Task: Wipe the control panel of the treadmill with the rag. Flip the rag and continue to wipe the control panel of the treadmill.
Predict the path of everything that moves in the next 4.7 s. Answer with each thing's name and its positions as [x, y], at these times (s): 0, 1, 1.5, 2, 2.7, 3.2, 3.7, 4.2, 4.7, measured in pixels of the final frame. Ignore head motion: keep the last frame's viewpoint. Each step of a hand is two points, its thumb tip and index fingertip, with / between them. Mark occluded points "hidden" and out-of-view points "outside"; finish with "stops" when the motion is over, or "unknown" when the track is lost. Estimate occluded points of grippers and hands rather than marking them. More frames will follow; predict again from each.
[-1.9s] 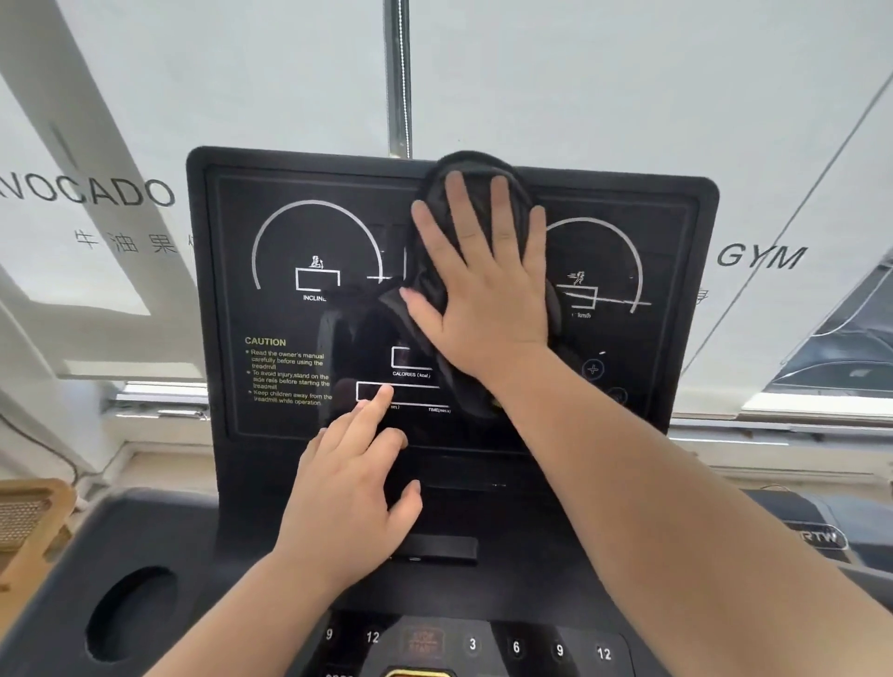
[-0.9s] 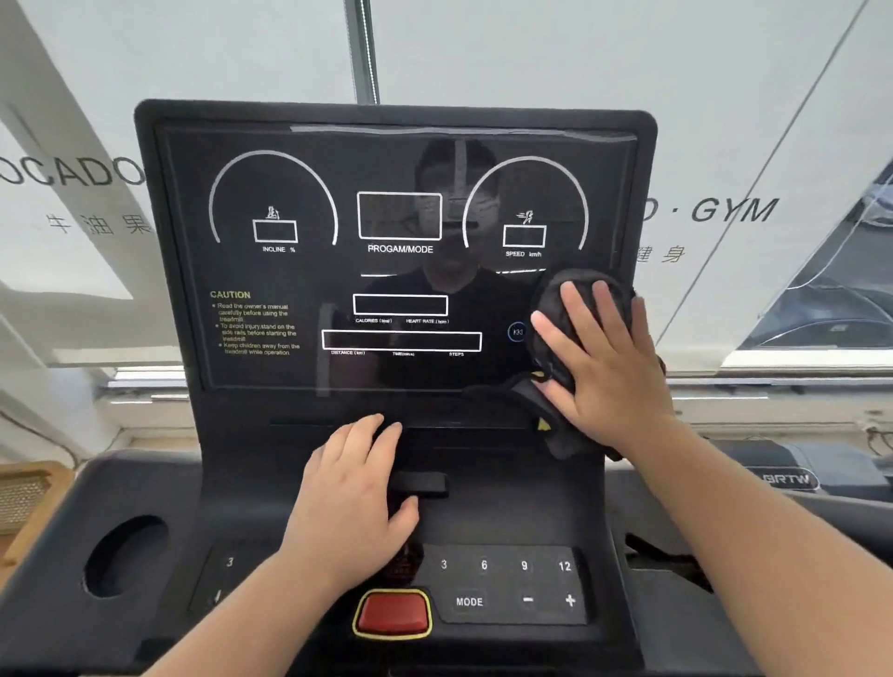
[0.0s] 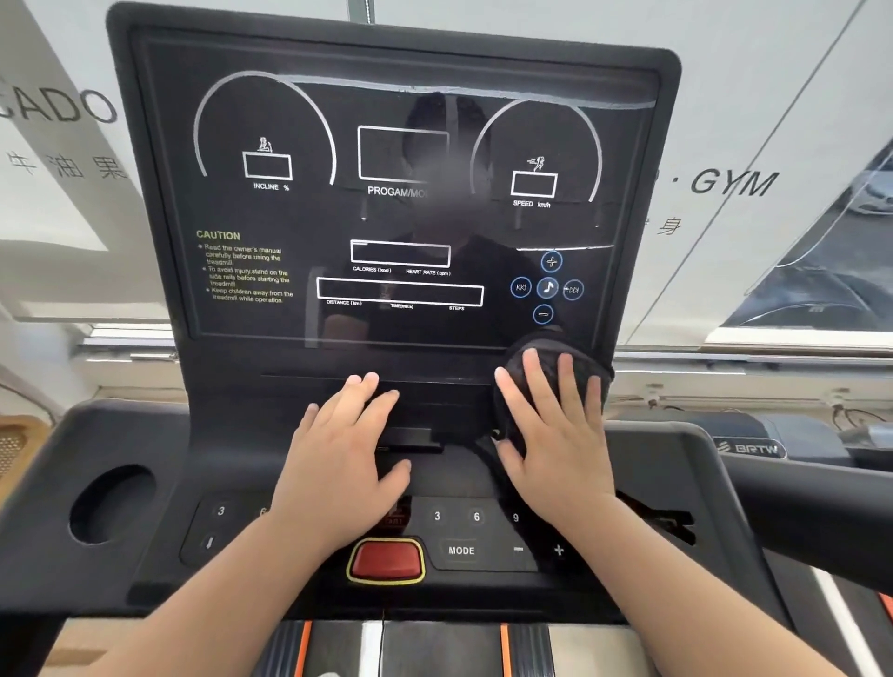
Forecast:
yellow and dark gray rag: [550, 398] [494, 384] [521, 442] [509, 532] [536, 504] [551, 493] [530, 563] [530, 512] [540, 510]
left hand: [405, 464]/[391, 395] [399, 459]/[386, 384] [348, 479]/[334, 411] [453, 533]/[430, 512] [470, 432]/[456, 433] [468, 539]/[461, 537] [493, 487]/[479, 481] [465, 423]/[452, 428] [419, 501]/[405, 495]
right hand: [502, 438]/[508, 368] [433, 414]/[427, 346] [462, 461]/[506, 390] [483, 513]/[502, 474] [579, 427]/[576, 417] [596, 527]/[580, 519] [579, 496]/[590, 471] [597, 467]/[601, 470] [468, 526]/[511, 458]

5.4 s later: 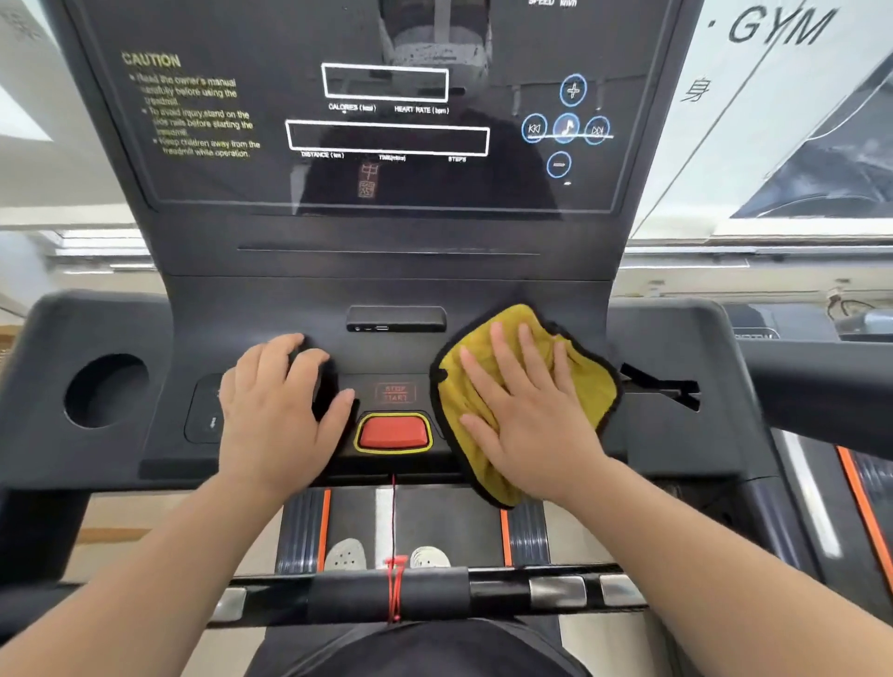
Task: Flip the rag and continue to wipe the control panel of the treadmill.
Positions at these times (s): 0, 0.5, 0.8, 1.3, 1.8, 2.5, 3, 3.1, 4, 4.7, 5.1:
yellow and dark gray rag: [522, 399] [519, 383] [565, 401] [514, 407] [490, 376] [408, 409] [390, 415] [315, 408] [220, 370] [234, 280] [211, 149]
left hand: [344, 391]/[318, 368] [335, 388]/[312, 365] [337, 389]/[314, 368] [335, 389]/[314, 368] [321, 381]/[308, 363] [204, 397]/[197, 373] [153, 398]/[177, 370] [132, 394]/[159, 366] [106, 370]/[120, 344] [112, 273]/[144, 225] [35, 160]/[46, 101]
right hand: [464, 411]/[472, 348] [441, 382]/[489, 307] [505, 427]/[536, 349] [451, 451]/[462, 367] [409, 385]/[465, 297] [339, 419]/[389, 362] [311, 406]/[392, 350] [234, 417]/[297, 346] [140, 390]/[169, 302] [169, 293]/[189, 173] [159, 212]/[130, 61]

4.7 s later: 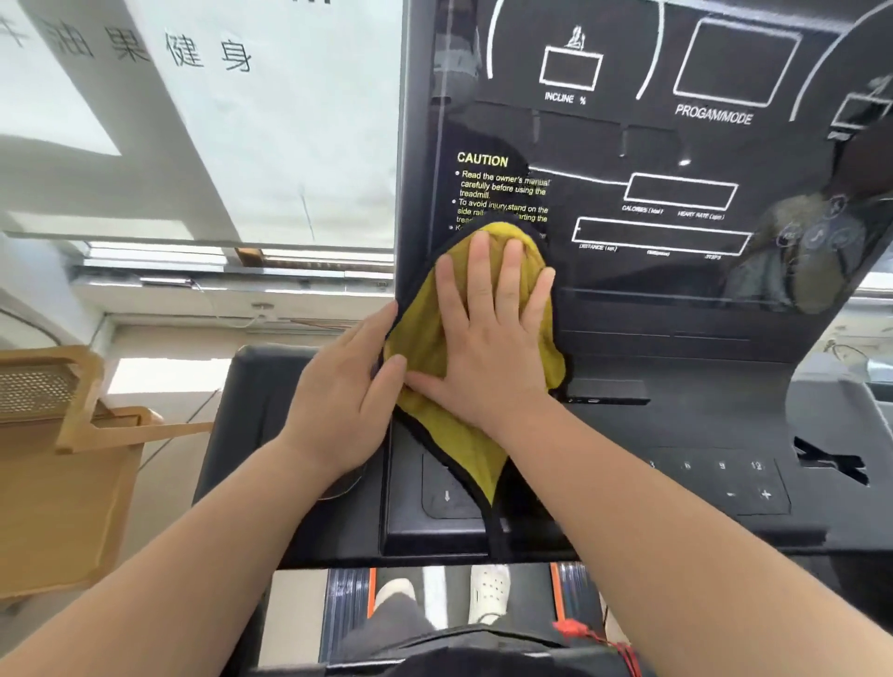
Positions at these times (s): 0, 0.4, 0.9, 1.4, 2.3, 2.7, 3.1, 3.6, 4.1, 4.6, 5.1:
yellow and dark gray rag: [477, 356] [497, 238] [546, 75] [518, 236] [543, 262] [601, 31] [552, 225] [501, 145] [690, 108] [593, 274] [798, 105]
left hand: [398, 355]/[399, 300] [391, 256]/[363, 188] [392, 222]/[380, 158] [394, 220]/[383, 164] [398, 205]/[410, 168] [393, 211]/[397, 175] [362, 191]/[384, 165] [332, 204]/[369, 184] [444, 244]/[409, 203] [505, 282]/[431, 209] [580, 346]/[525, 281]
right hand: [399, 363]/[449, 252] [422, 290]/[439, 153] [463, 163]/outside [455, 302]/[417, 190] [479, 314]/[454, 219] [484, 105]/outside [484, 260]/[456, 170] [425, 205]/[400, 58] [586, 115]/outside [525, 304]/[524, 214] [690, 127]/outside

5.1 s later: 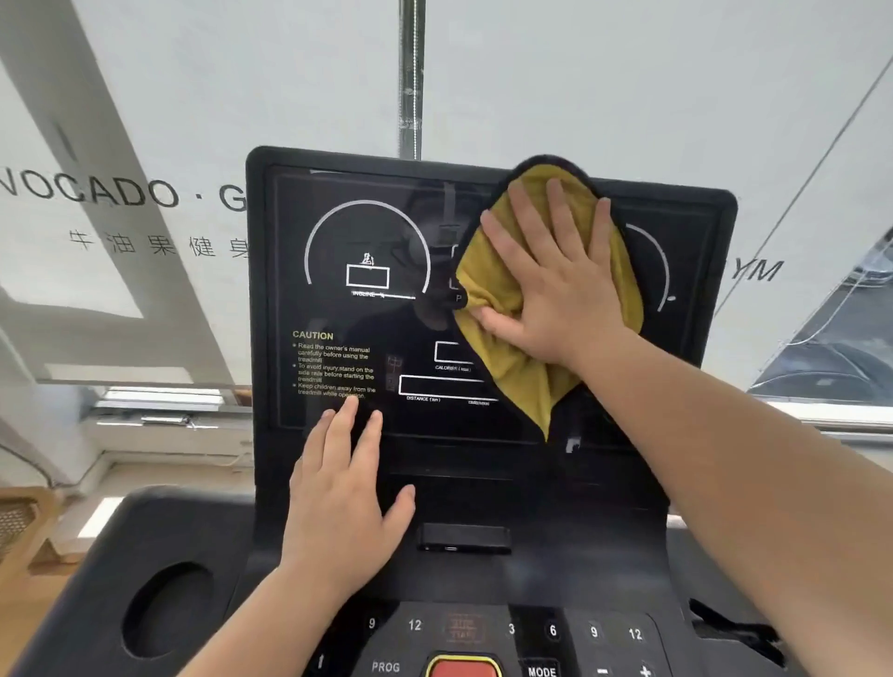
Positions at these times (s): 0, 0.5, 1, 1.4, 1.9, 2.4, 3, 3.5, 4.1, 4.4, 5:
yellow and dark gray rag: [548, 290] [493, 402] [480, 289] [568, 325] [444, 329] [636, 289] [633, 324] [623, 417] [572, 460] [651, 493] [604, 378]
left hand: [407, 488]/[371, 426] [400, 489]/[369, 436] [394, 488]/[369, 434] [391, 496]/[372, 457] [395, 492]/[374, 452] [440, 499]/[423, 452] [482, 525]/[463, 475] [497, 556]/[473, 497] [495, 558]/[470, 487] [492, 545]/[463, 480] [488, 528]/[468, 480]
right hand: [474, 306]/[489, 214] [445, 433]/[417, 359] [411, 294]/[433, 209] [510, 322]/[540, 244] [377, 348]/[380, 265] [568, 241]/[655, 183] [556, 331]/[604, 245] [544, 435]/[583, 357] [495, 459]/[534, 380] [579, 493]/[604, 412] [504, 407]/[553, 307]

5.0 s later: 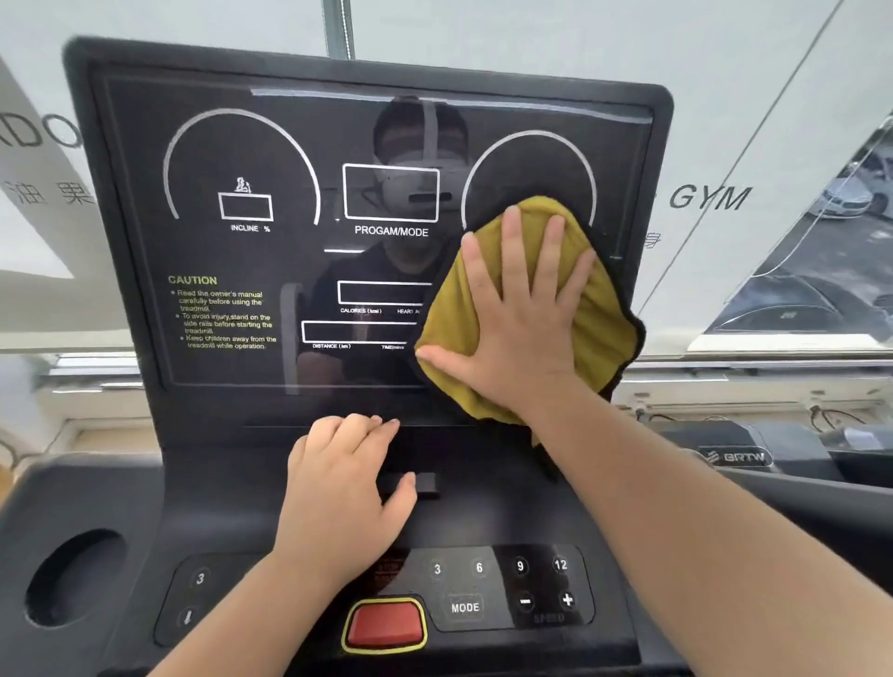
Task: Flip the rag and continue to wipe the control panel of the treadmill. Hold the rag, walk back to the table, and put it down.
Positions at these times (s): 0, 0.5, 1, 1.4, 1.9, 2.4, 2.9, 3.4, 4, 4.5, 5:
yellow and dark gray rag: [527, 314] [532, 492] [570, 569] [468, 609] [434, 606] [271, 614] [238, 620] [214, 629] outside outside hidden
left hand: [407, 476]/[390, 429] [406, 486]/[386, 430] [327, 563]/[308, 521] [267, 611]/[246, 573] [236, 600]/[242, 567] [161, 600]/[175, 556] [114, 640]/[132, 599] [123, 643]/[122, 640] outside outside unknown
right hand: [422, 350]/[473, 237] [452, 528]/[506, 429] [487, 607]/[511, 499] outside/[388, 571] [321, 668]/[372, 526] [149, 674]/[211, 547] [137, 633]/[211, 536] [292, 615]/[311, 603] outside unknown

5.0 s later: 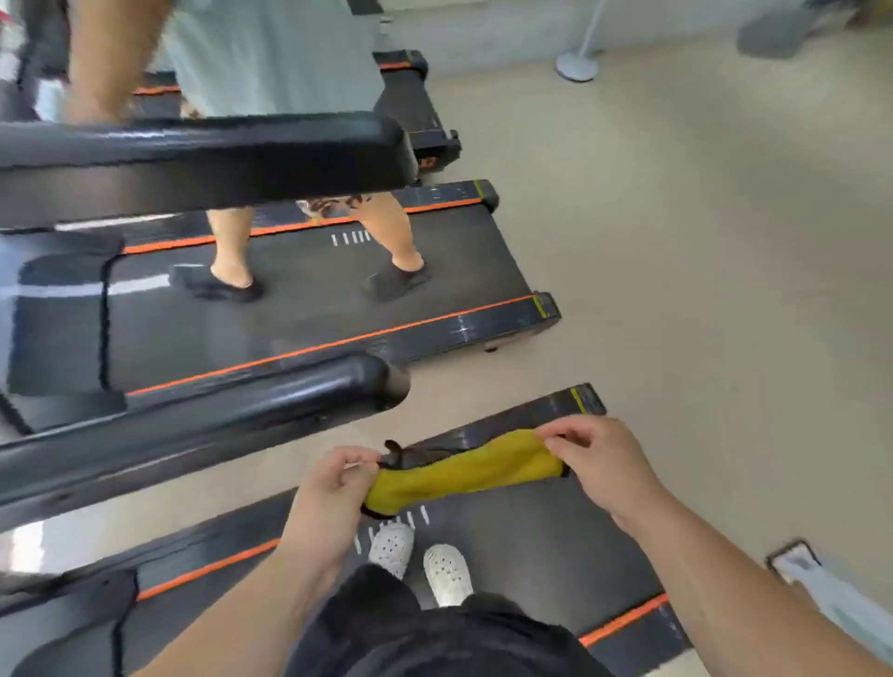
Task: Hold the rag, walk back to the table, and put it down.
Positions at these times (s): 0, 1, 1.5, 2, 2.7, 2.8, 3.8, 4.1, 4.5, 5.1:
yellow and dark gray rag: [469, 470] outside outside outside outside outside outside outside outside outside
left hand: [368, 474]/[382, 464] [878, 400]/outside outside outside outside outside outside outside outside outside
right hand: [548, 442]/[533, 435] outside outside outside outside outside outside outside outside outside

